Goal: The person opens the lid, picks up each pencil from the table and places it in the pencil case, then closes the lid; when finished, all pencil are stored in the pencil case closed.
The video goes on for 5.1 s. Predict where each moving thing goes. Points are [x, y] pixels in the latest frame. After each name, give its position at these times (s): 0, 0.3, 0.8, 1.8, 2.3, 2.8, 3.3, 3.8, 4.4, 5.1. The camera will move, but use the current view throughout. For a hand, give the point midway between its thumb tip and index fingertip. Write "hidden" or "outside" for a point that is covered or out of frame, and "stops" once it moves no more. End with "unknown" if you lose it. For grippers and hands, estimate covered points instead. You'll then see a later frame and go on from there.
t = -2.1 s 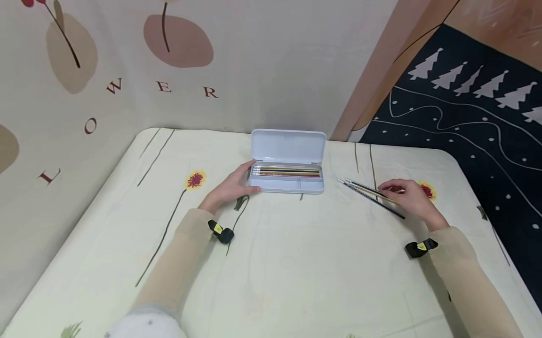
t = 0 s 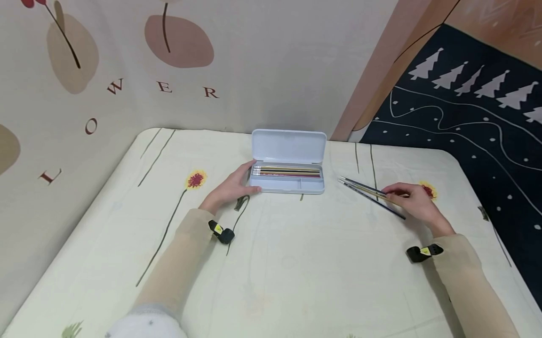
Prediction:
dark pencil: [373, 190] [367, 189] [352, 185] [321, 176] [305, 172] [295, 170] [289, 170] stops
right hand: [379, 193] [371, 191] [356, 187] [328, 179] [314, 174] [303, 173] [294, 172] [292, 172] [301, 168] [320, 174]

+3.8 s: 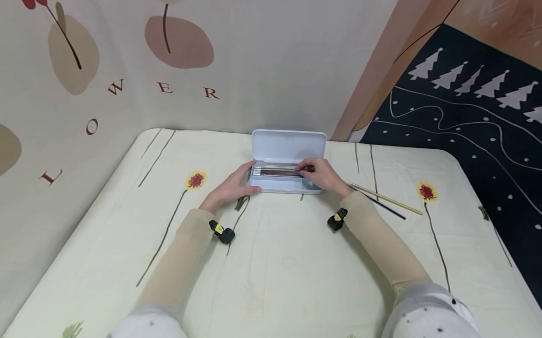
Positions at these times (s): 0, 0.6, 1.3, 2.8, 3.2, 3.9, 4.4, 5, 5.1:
right hand: [292, 172] [301, 169] [320, 174] [364, 185] [371, 187] [381, 193] [380, 199] [379, 196] [378, 195]

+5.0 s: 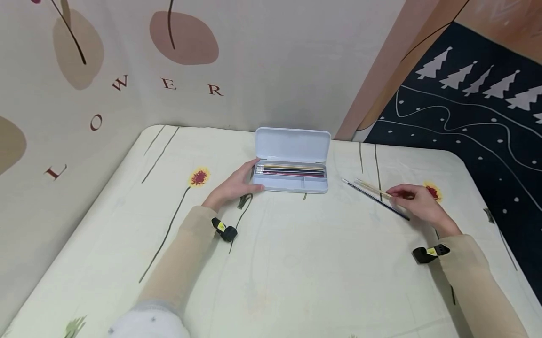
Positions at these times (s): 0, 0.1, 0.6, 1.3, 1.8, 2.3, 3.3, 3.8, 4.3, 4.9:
yellow pencil: [389, 195] [389, 195] [376, 189] [350, 178] [340, 173] [322, 167] [294, 167] stops
right hand: [383, 196] [383, 195] [370, 189] [346, 179] [334, 173] [321, 168] [291, 168] [285, 167] [293, 165] [304, 168]

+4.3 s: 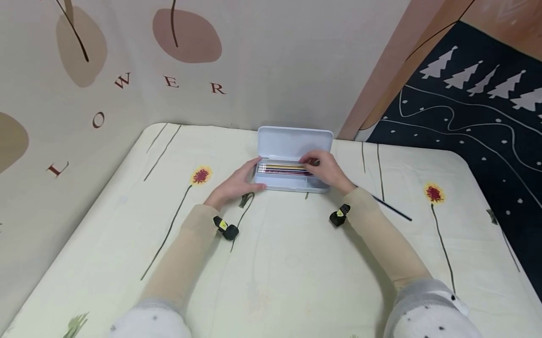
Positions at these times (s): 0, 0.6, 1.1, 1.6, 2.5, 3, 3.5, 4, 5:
dark blue pencil: [378, 200] [378, 200] [378, 200] [378, 200] [378, 200] [378, 200] [382, 198] [381, 199] [367, 187]
right hand: [296, 165] [306, 168] [318, 170] [333, 174] [355, 184] [365, 192] [374, 197] [375, 201] [364, 190]

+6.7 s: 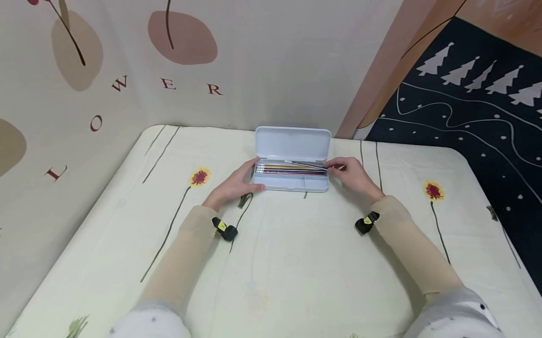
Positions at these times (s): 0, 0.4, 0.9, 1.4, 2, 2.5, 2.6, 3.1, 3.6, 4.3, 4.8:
dark blue pencil: [313, 165] [302, 162] [294, 162] stops
right hand: [321, 168] [307, 165] [296, 164] [293, 163] [306, 157] [318, 141] [320, 138] [320, 136] [322, 141] [325, 148] [325, 153]

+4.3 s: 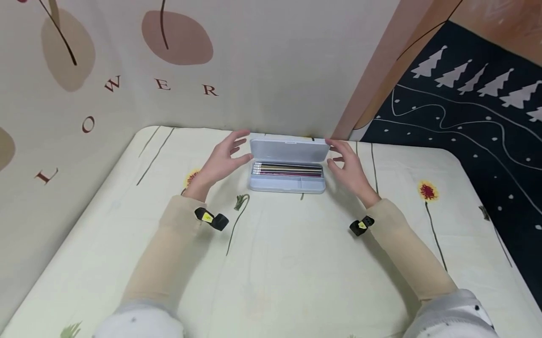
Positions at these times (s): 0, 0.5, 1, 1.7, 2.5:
left hand: [243, 144] [247, 151] [250, 164] [248, 174] [249, 179]
right hand: [321, 149] [322, 154] [322, 166] [316, 180] [315, 182]

